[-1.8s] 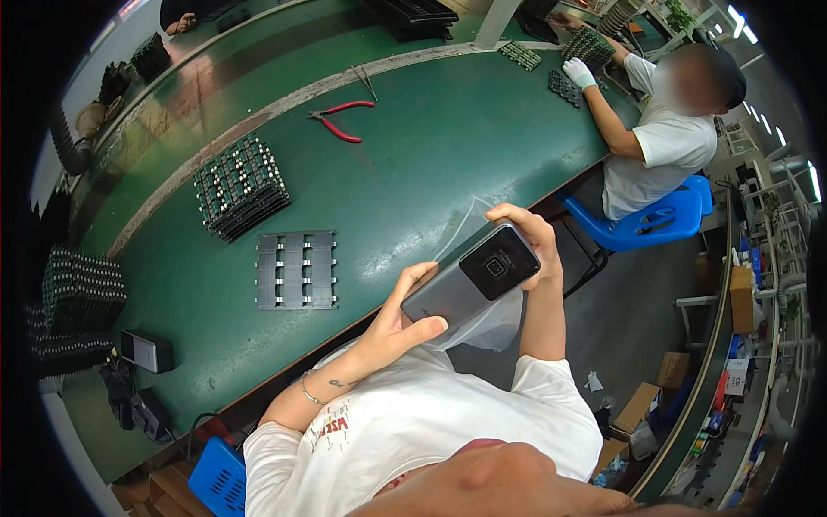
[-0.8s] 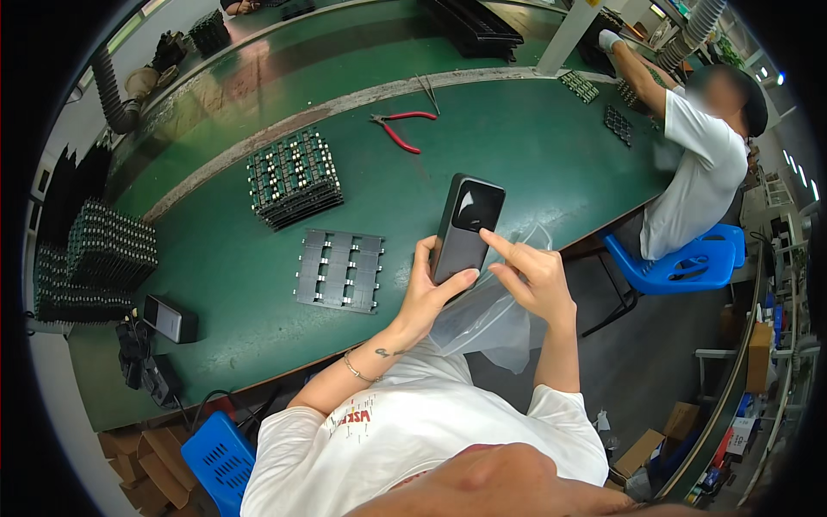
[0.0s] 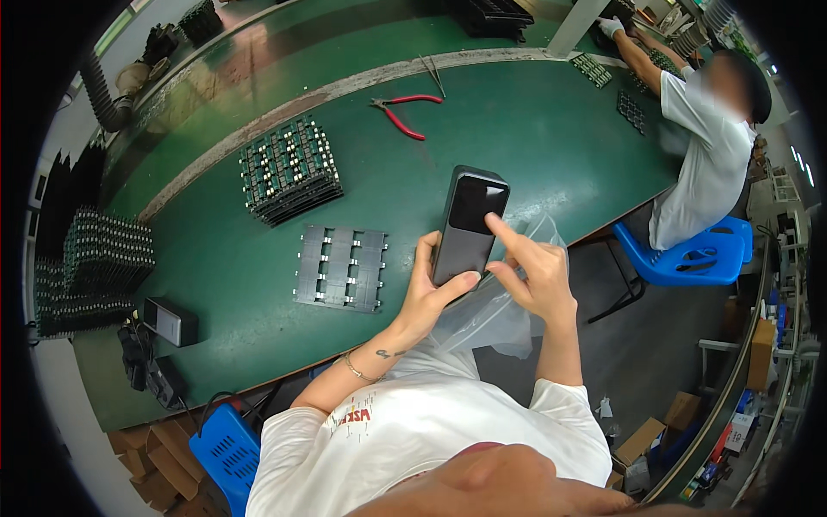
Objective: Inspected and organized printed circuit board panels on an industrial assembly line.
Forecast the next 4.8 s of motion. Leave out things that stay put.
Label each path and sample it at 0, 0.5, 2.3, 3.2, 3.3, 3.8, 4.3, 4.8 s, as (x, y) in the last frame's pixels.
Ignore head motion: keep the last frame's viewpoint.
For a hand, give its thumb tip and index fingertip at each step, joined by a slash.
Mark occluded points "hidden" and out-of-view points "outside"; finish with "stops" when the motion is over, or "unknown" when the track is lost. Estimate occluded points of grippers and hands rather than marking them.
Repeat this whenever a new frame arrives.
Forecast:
gray power bank with black display: (469, 227) (449, 226) (470, 231) (493, 202) (498, 192) (511, 158) (533, 195) (550, 313)
clear plastic bag: (491, 308) (479, 308) hidden (516, 298) (520, 296) (531, 304) (535, 306) (564, 327)
left hand: (470, 277)/(453, 238) (447, 267)/(451, 241) (470, 284)/(456, 242) (504, 243)/(477, 215) (511, 233)/(482, 209) (532, 195)/(489, 175) (533, 226)/(505, 201) (537, 322)/(526, 286)
right hand: (497, 262)/(498, 216) (472, 273)/(482, 225) unknown

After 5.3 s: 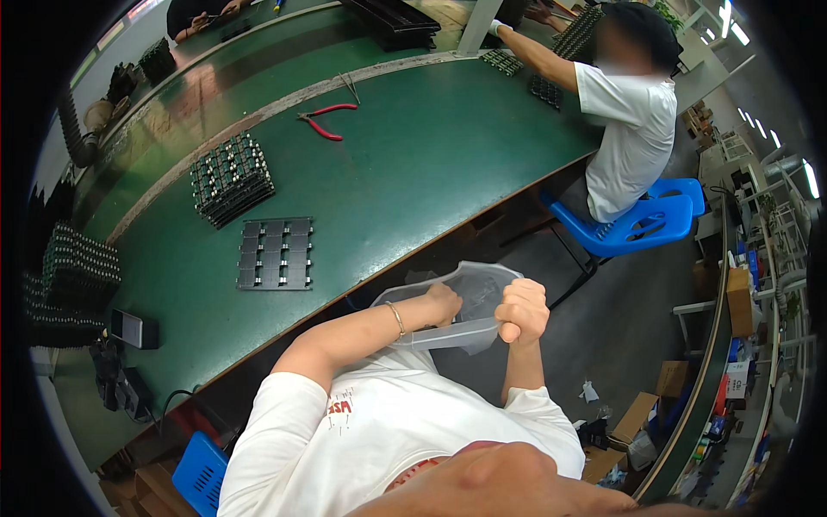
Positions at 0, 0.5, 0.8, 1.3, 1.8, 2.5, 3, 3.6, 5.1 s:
clear plastic bag: (468, 305) (493, 286) (504, 261) (523, 243) (527, 249) hidden hidden hidden hidden
green circuit board panel with black back: (275, 253) (275, 253) (275, 253) (275, 253) (279, 252) (283, 257) (287, 253) (280, 252) (272, 202)
left hand: (448, 317)/(448, 307) (440, 306)/(452, 292) (338, 343)/(354, 324) (308, 318)/(312, 294) (265, 290)/(262, 270) (280, 305)/(272, 230) (283, 307)/(274, 228) (278, 305)/(271, 226) (208, 240)/(227, 201)
right hand: (500, 335)/(499, 318) (540, 252)/(549, 269) (527, 212)/(534, 227) (559, 193)/(558, 205) (551, 195)/(554, 205) (465, 250)/(471, 255) (455, 267)/(461, 266) (425, 323)/(423, 327) (277, 154)/(271, 152)

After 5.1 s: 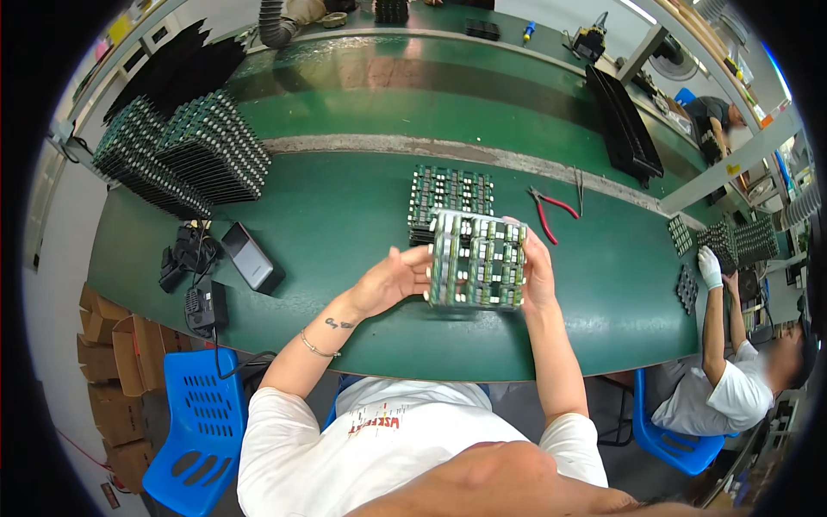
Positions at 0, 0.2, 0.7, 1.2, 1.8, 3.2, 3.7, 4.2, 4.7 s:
green circuit board panel with black back: (477, 261) (475, 278) (463, 258) (467, 258) (436, 279) (467, 287) (470, 284) (476, 286) (476, 277)
left hand: (418, 270)/(449, 240) (424, 278)/(443, 245) (417, 268)/(428, 227) (417, 261)/(428, 226) (396, 226)/(433, 227) (410, 238)/(442, 232) (409, 304)/(416, 264) (410, 304)/(428, 266) (418, 290)/(434, 259)
right hand: (519, 236)/(504, 217) (515, 238)/(504, 221) (516, 236)/(501, 217) (521, 242)/(508, 217) (478, 314)/(493, 280) (534, 262)/(514, 255) (547, 239)/(488, 224) (539, 239)/(486, 227) (528, 234)/(484, 222)

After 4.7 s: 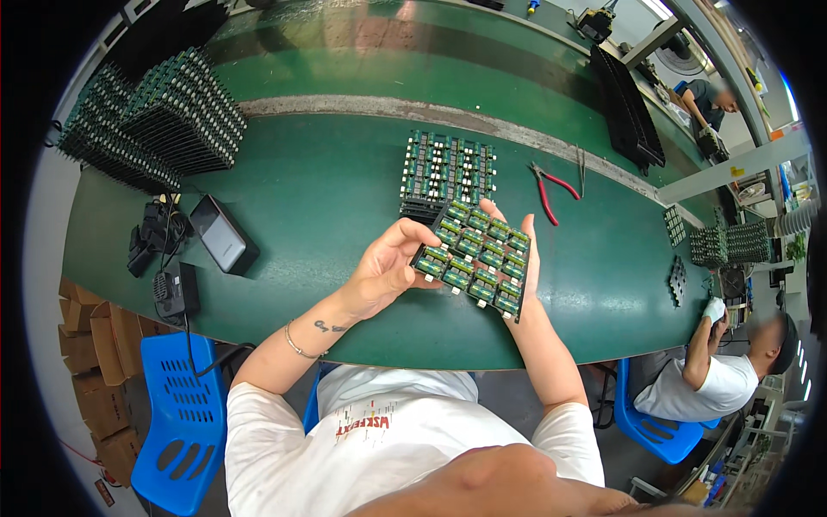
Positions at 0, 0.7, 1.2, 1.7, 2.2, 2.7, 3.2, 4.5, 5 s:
green circuit board panel with black back: (474, 258) (457, 255) (484, 247) (433, 241) (449, 229) (448, 228) (452, 226) (453, 230) (449, 235)
left hand: (414, 275)/(431, 238) (408, 216)/(424, 191) (440, 264)/(435, 198) (393, 249)/(443, 199) (353, 183)/(445, 184) (354, 189)/(438, 191) (355, 190)/(441, 188) (367, 197)/(452, 193) (375, 185)/(451, 183)
right hand: (533, 214)/(485, 198) (495, 294)/(513, 234) (505, 295)/(542, 236) (503, 277)/(525, 220) (503, 244)/(481, 210) (509, 251)/(478, 224) (512, 247)/(483, 222) (528, 231)/(483, 217) (519, 237)/(476, 231)

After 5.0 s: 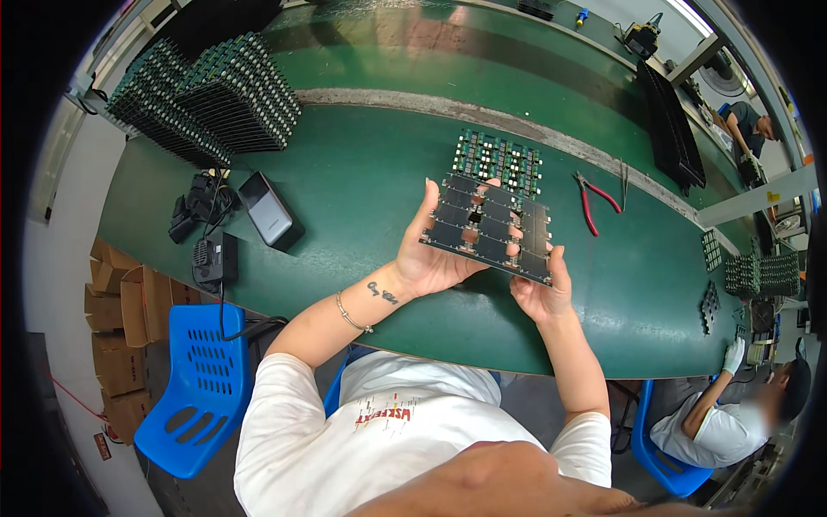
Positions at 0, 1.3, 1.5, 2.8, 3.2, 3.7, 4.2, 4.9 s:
green circuit board panel with black back: (492, 229) (229, 49) (230, 51) (221, 55) stops
green circuit board panel with black back: (498, 163) (498, 163) (498, 163) (500, 204) (498, 209) (488, 225) (472, 239) (486, 229)
left hand: (425, 176)/(498, 182) (255, 33)/(219, 32) (256, 44)/(219, 45) (457, 225)/(444, 151) (453, 225)/(453, 167) (439, 213)/(458, 174) (432, 205)/(469, 186) (438, 202)/(471, 186)
right hand: (559, 241)/(518, 232) (556, 214)/(528, 198) (558, 213)/(531, 198) (546, 218)/(544, 191) (553, 216)/(544, 193) (551, 228)/(549, 200) (510, 273)/(530, 246) (547, 242)/(545, 223)

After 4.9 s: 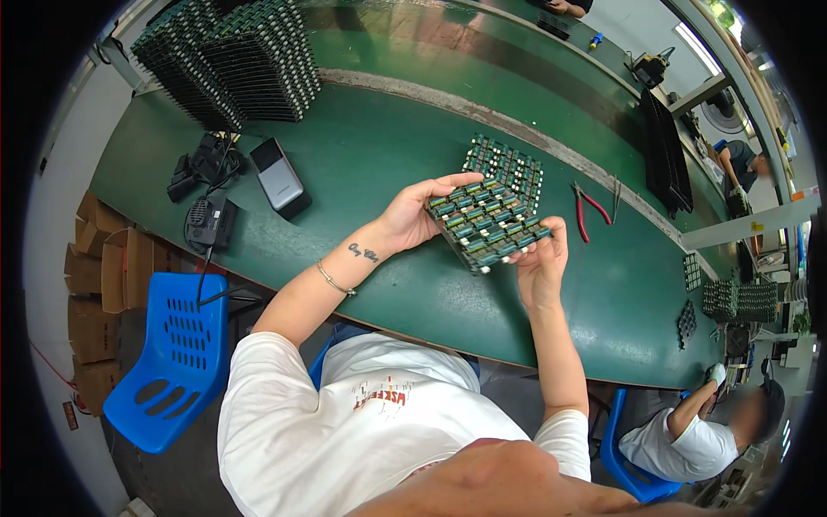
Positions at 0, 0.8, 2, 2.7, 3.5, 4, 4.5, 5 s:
green circuit board panel with black back: (487, 222) (511, 223) (523, 207) (490, 222) (480, 216) (481, 215) (485, 221) (488, 221)
left hand: (449, 189)/(480, 180) (459, 223)/(477, 205) (458, 186)/(466, 165) (467, 231)/(493, 189) (423, 175)/(478, 185) (423, 178)/(481, 187) (424, 188)/(483, 195) (432, 191)/(484, 196)
right hand: (547, 238)/(546, 221) (570, 211)/(540, 187) (560, 239)/(559, 207) (507, 263)/(523, 233) (529, 240)/(517, 256) (532, 237)/(520, 256) (533, 246)/(525, 264) (538, 247)/(523, 255)

